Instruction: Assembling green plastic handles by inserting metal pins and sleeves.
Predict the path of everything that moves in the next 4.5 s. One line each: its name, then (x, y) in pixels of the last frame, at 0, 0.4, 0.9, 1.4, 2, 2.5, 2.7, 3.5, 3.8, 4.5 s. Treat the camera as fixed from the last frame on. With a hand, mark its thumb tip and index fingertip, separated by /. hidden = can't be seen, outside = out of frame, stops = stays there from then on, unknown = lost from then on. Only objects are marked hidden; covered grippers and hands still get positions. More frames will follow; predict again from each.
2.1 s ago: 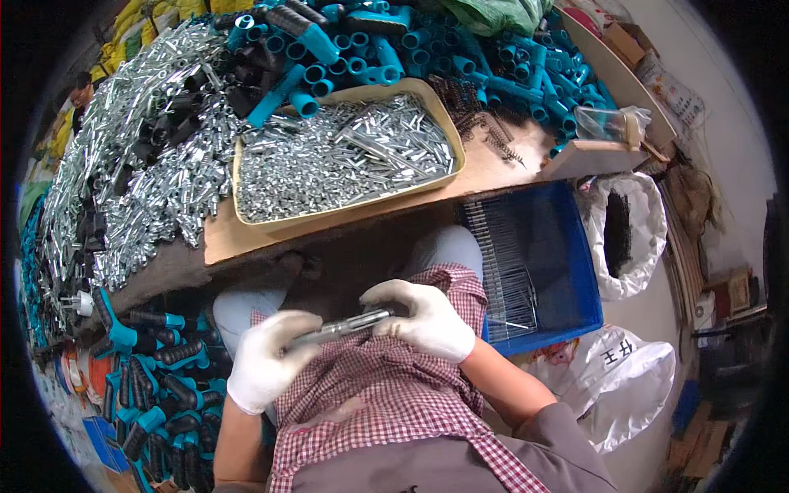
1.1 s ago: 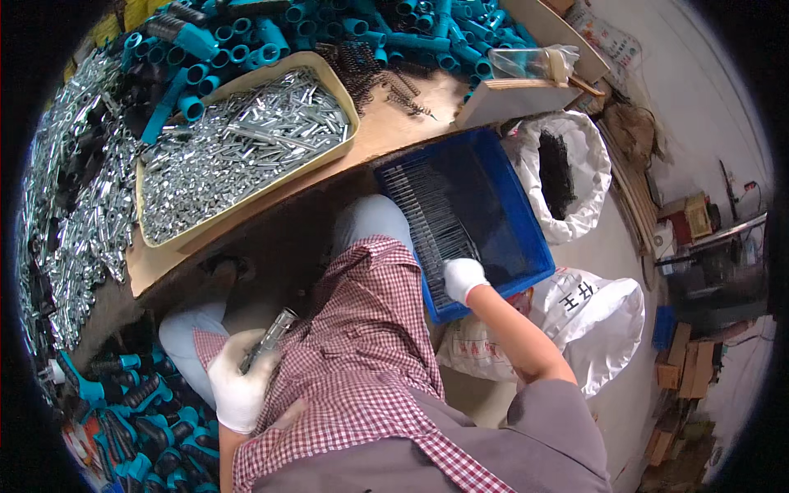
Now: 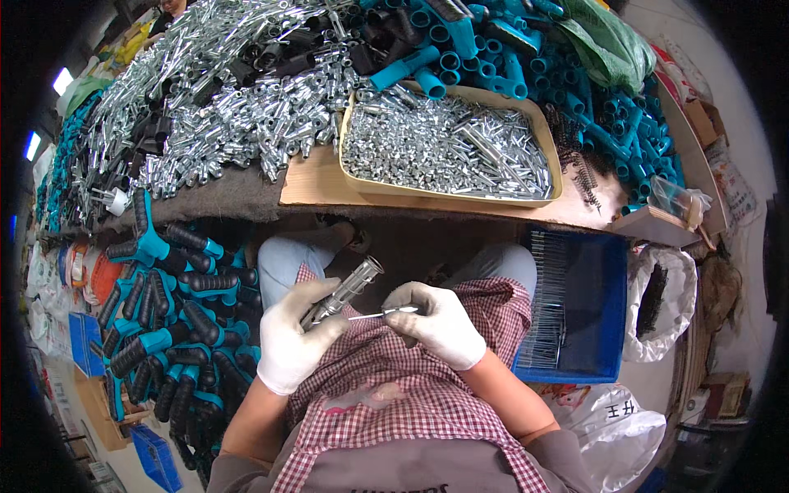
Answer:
silver metal sleeve mechanism: (345, 291) (350, 322) (371, 330) (374, 329) (362, 312) (363, 312) (360, 313) (360, 334) (353, 348) (420, 316)
long thin metal rod: (386, 313) (446, 294) (421, 313) hidden hidden hidden hidden hidden hidden hidden
teal plastic handle with slot: hidden hidden hidden hidden hidden hidden hidden (421, 317) (397, 338) (419, 318)
left hand: (344, 323)/(330, 287) (341, 342)/(335, 310) (362, 353)/(361, 324) (369, 342)/(368, 315) (349, 328)/(347, 312) (346, 321)/(349, 308) (352, 326)/(349, 314) (372, 356)/(366, 319) (376, 368)/(376, 326) (411, 350)/(411, 305)
right hand: (386, 320)/(387, 312) (469, 298)/(467, 283) (407, 330)/(409, 304) (420, 304)/(387, 308) (480, 239)/(461, 217) (611, 146)/(611, 144) (614, 141)/(612, 147) (444, 325)/(434, 295) (413, 336)/(403, 320) (423, 220)/(418, 209)

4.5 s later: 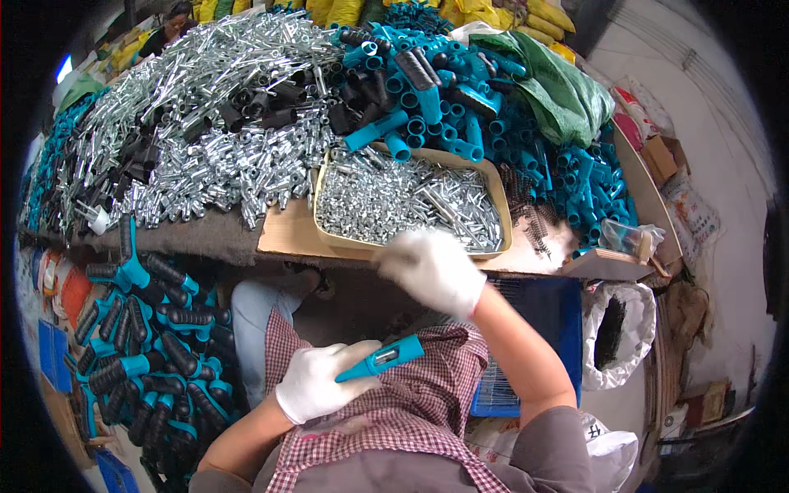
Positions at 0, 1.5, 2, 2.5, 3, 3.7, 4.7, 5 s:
silver metal sleeve mechanism: (385, 356) hidden (367, 375) (356, 371) (367, 372) (371, 371) (360, 370) (362, 373)
teal plastic handle with slot: (383, 357) (334, 370) (362, 379) (351, 374) (361, 374) (366, 372) (357, 371) (357, 375)
left hand: (377, 387)/(376, 346) (339, 388)/(332, 362) (351, 404)/(348, 375) (345, 400)/(342, 363) (352, 402)/(352, 362) (356, 398)/(359, 359) (352, 396)/(354, 363) (345, 402)/(350, 367)
right hand: (388, 271)/(384, 260) (354, 367)/(353, 362) (367, 368)/(366, 357) (398, 350)/(390, 336) (370, 370)/(364, 366) (365, 374)/(363, 364) (367, 377)/(354, 366) (363, 378)/(355, 368)

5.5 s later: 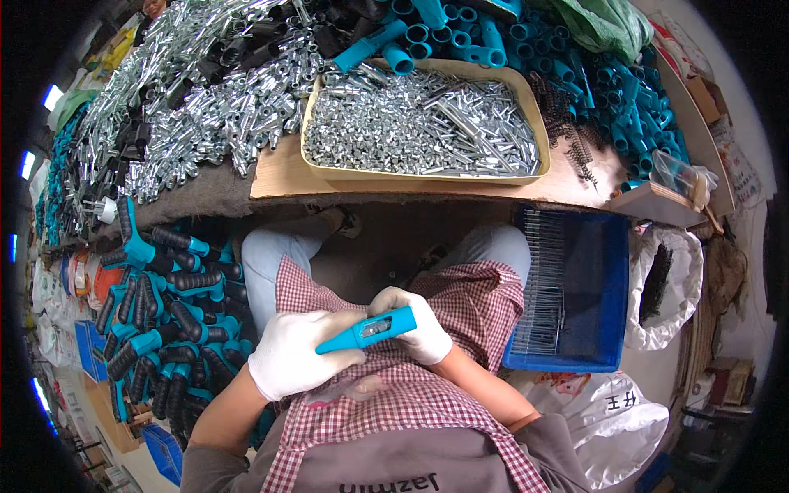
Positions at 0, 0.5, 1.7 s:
silver metal sleeve mechanism: (376, 327) (378, 323) (318, 288)
teal plastic handle with slot: (370, 329) (376, 323) (354, 246)
thick metal tapping bar: (459, 121) (459, 121) (353, 208)
left hand: (361, 360)/(364, 320) (362, 353)/(368, 315) (342, 299)/(321, 250)
right hand: (378, 325)/(370, 316) (379, 333)/(377, 297) (403, 257)/(386, 226)

